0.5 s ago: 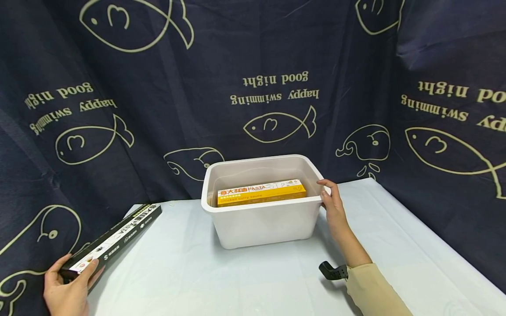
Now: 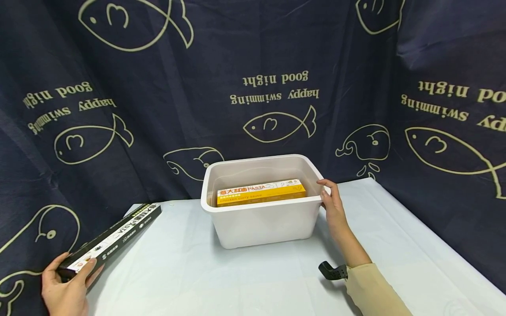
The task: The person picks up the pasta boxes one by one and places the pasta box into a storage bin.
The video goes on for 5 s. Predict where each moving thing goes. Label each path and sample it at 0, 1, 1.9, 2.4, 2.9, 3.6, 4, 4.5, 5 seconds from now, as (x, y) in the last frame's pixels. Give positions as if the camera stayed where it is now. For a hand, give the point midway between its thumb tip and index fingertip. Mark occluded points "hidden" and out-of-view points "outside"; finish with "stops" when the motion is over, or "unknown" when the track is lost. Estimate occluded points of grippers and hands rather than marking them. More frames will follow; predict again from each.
black and white pasta box: (115, 238) (114, 233) (125, 216) (132, 205) (145, 198) (171, 195) (190, 195) (205, 194) (213, 194)
left hand: (82, 258) (81, 253) (88, 239) (93, 230) (102, 223) (123, 216) (140, 211) (156, 205) (165, 196)

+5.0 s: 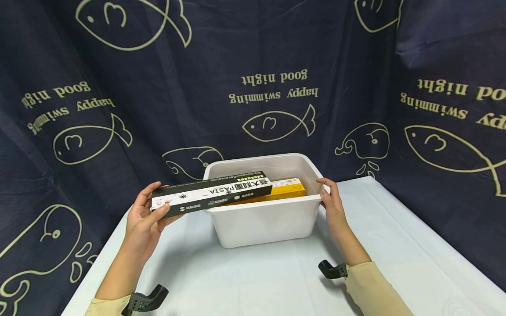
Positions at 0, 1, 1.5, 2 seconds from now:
black and white pasta box: (212, 193) (227, 193) (235, 194) (240, 194)
left hand: (164, 195) (186, 182) (196, 183) (203, 186)

